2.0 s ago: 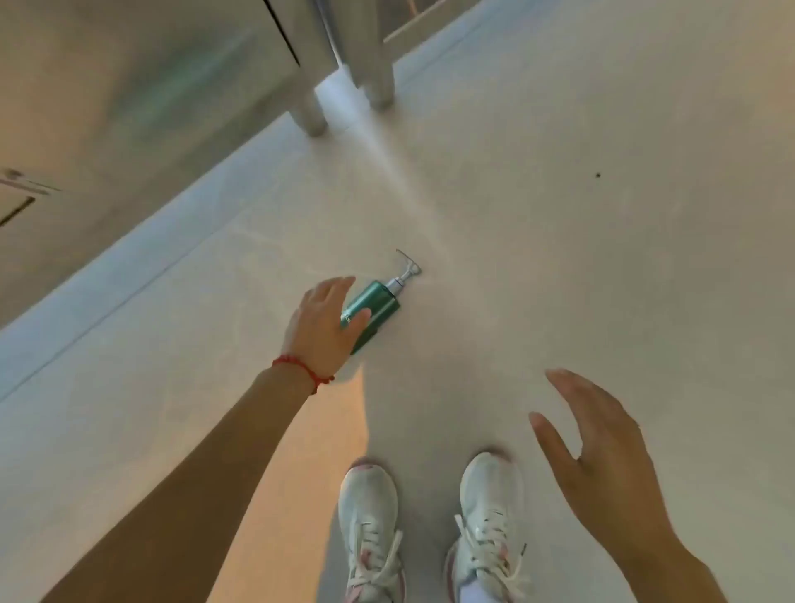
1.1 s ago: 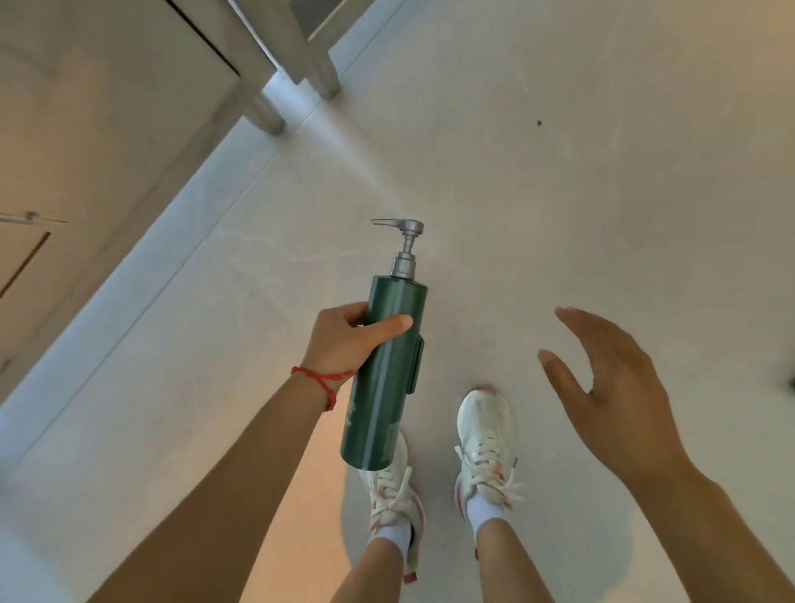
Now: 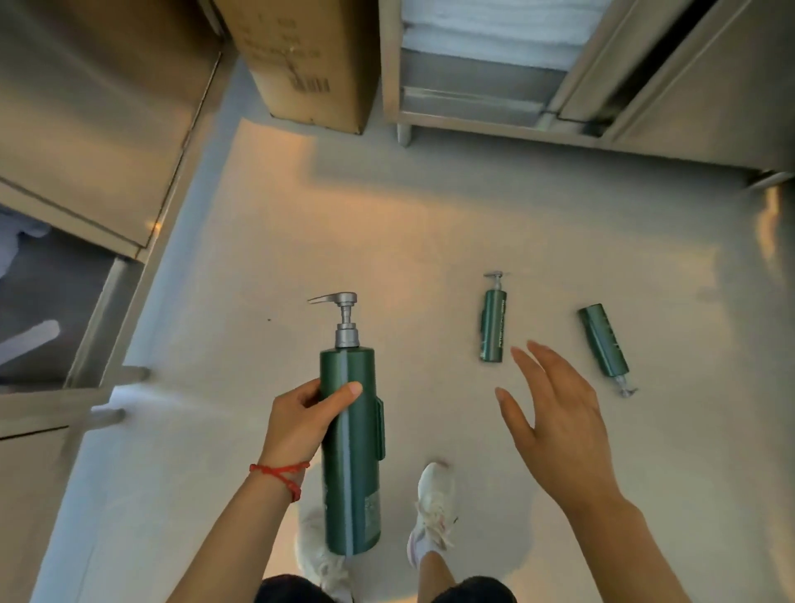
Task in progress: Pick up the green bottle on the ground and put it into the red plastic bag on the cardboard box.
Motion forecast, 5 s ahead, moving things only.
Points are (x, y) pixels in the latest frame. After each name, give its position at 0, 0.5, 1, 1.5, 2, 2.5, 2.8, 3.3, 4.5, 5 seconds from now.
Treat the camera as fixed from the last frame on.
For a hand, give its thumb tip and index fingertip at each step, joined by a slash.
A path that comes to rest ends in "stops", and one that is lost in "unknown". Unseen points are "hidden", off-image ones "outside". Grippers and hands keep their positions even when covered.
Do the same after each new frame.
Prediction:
green pump bottle: (350, 435) (406, 274) (439, 278) (426, 300) (438, 259) (448, 53) outside outside outside outside
green pump bottle: (493, 322) (493, 322) (493, 322) (489, 314) (518, 267) outside outside outside outside outside
left hand: (358, 383)/(355, 382) (422, 244)/(419, 243) (451, 258)/(448, 260) (438, 281)/(434, 285) (453, 231)/(451, 230) outside outside outside outside outside
right hand: (501, 391)/(516, 352) (531, 285)/(547, 266) (503, 286)/(514, 280) (484, 292)/(492, 297) (521, 234)/(522, 238) outside outside unknown

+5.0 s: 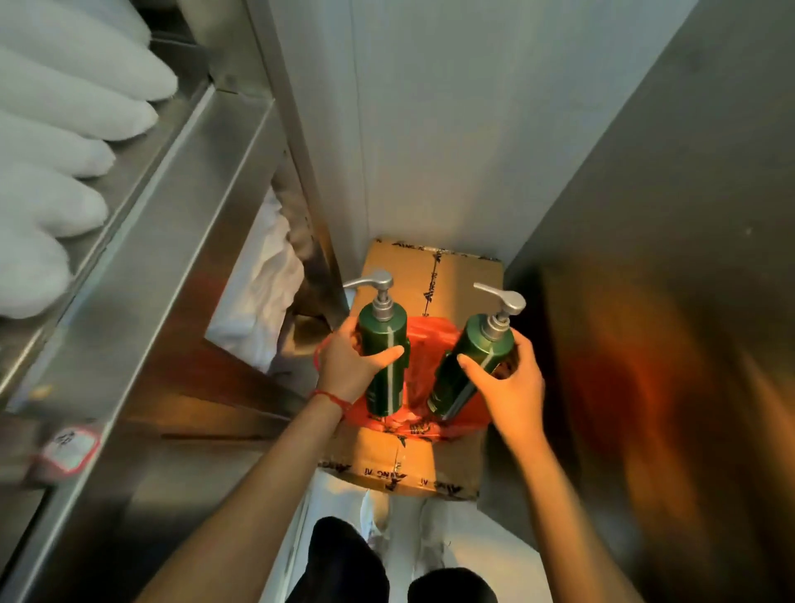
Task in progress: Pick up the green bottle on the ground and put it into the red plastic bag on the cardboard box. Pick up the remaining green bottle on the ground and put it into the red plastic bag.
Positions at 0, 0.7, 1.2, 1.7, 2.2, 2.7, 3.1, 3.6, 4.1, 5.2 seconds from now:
green pump bottle: (385, 351) (401, 337) (412, 340) (415, 337) (413, 336) (411, 338) (411, 338) (411, 338) (411, 338) hidden
green pump bottle: (471, 361) (459, 349) (454, 349) (456, 342) (459, 338) (453, 342) (453, 342) (453, 342) (453, 342) hidden
left hand: (402, 352)/(378, 314) (408, 354)/(395, 323) (421, 354)/(410, 323) (424, 351)/(412, 317) (419, 354)/(405, 321) (405, 373)/(387, 344) (409, 467)/(394, 428) outside/(431, 567) outside outside
right hand: (457, 361)/(492, 326) (436, 363)/(461, 329) (433, 360)/(455, 326) (434, 353)/(459, 319) (439, 352)/(471, 318) (453, 382)/(480, 349) (462, 476)/(485, 433) outside outside unknown

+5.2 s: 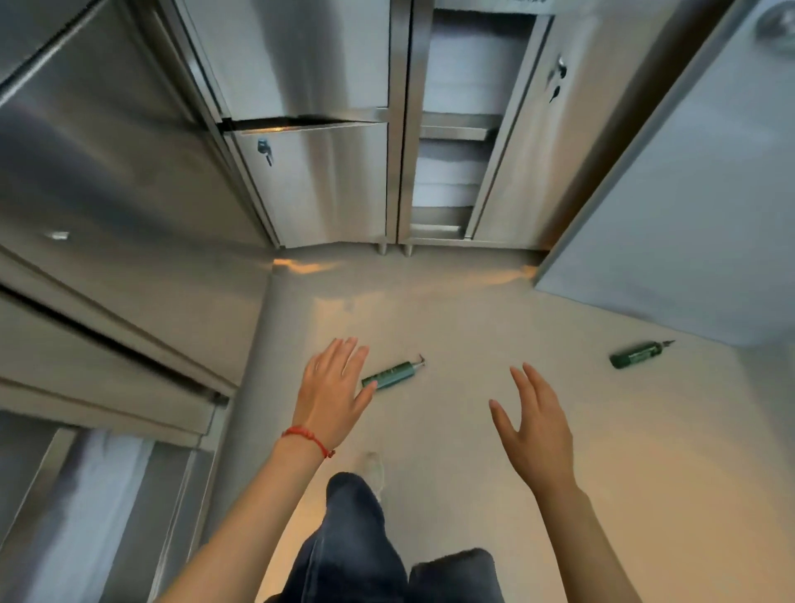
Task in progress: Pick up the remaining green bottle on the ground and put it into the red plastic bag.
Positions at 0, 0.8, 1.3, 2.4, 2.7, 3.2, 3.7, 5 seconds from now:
green pump bottle: (390, 375) (390, 375) (390, 375) (439, 340) (476, 289) (593, 277) (690, 272) (624, 331)
left hand: (372, 384)/(361, 356) (432, 311)/(428, 295) (420, 351)/(418, 341) (458, 321)/(457, 319) (503, 266)/(501, 266) (631, 252)/(625, 255) (731, 252)/(725, 255) (652, 325)/(643, 327)
right hand: (493, 401)/(514, 370) (513, 340)/(526, 326) (472, 366)/(482, 359) (496, 336)/(508, 331) (548, 299)/(564, 296) (692, 315)/(716, 316) outside (653, 342)/(653, 356)

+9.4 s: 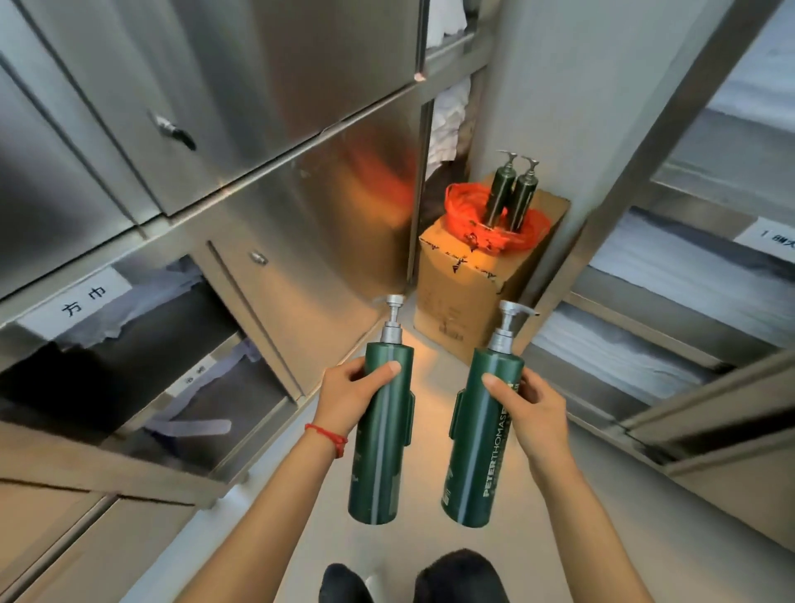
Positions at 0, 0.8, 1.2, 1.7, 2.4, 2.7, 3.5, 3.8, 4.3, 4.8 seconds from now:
green pump bottle: (381, 423) (463, 148) (477, 95) (511, 80) (499, 99) (499, 112) (502, 136) (500, 136) (498, 131) (503, 124)
green pump bottle: (482, 426) (514, 170) (516, 122) (539, 106) (525, 125) (521, 135) (515, 159) (513, 157) (511, 151) (512, 148)
left hand: (396, 365)/(394, 369) (464, 185)/(462, 183) (481, 148)/(481, 142) (502, 145)/(503, 125) (494, 167)/(489, 154) (493, 181)/(490, 167) (494, 202)/(493, 189) (492, 202)/(490, 189) (491, 198)/(490, 186) (471, 196)/(467, 187)
right hand: (483, 378)/(493, 363) (514, 191)/(526, 184) (521, 158)/(534, 151) (531, 148)/(549, 141) (514, 172)/(535, 171) (507, 183)/(528, 179) (500, 204)/(519, 199) (498, 203)/(517, 198) (498, 199)/(517, 192) (519, 210)/(534, 210)

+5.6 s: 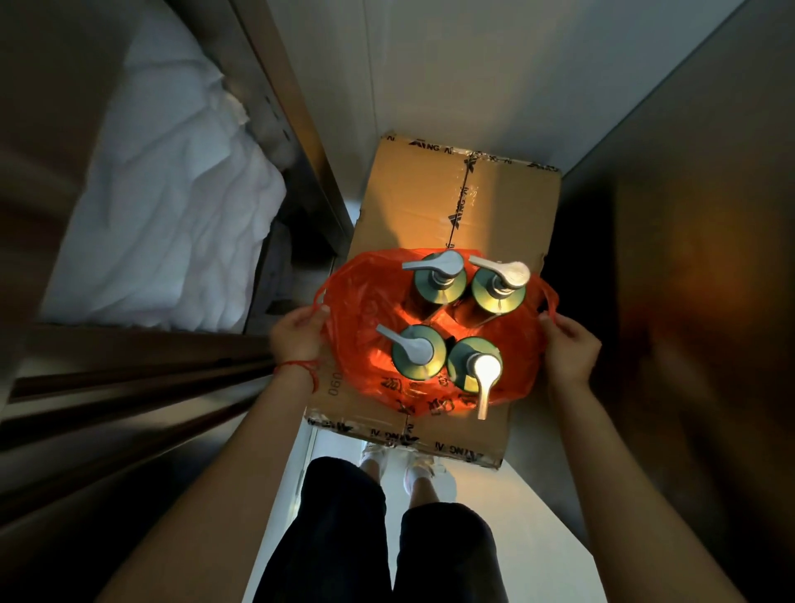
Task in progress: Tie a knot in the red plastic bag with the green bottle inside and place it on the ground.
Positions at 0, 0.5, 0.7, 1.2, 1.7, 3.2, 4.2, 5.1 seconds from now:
red plastic bag: (432, 331) (464, 328) (470, 337) (456, 347) (453, 331) (445, 320) (433, 316) (436, 315)
left hand: (326, 309)/(320, 309) (364, 288)/(368, 288) (363, 280)/(374, 282) (382, 279)/(385, 245) (454, 197)/(466, 195) (493, 231)/(503, 233) (479, 232)/(497, 210) (500, 221)/(504, 238)
right hand: (539, 316)/(543, 312) (617, 308)/(605, 305) (669, 298)/(653, 301) (633, 304)/(609, 299) (554, 260)/(549, 249) (503, 235)/(500, 205) (470, 249)/(466, 268) (485, 239)/(487, 241)

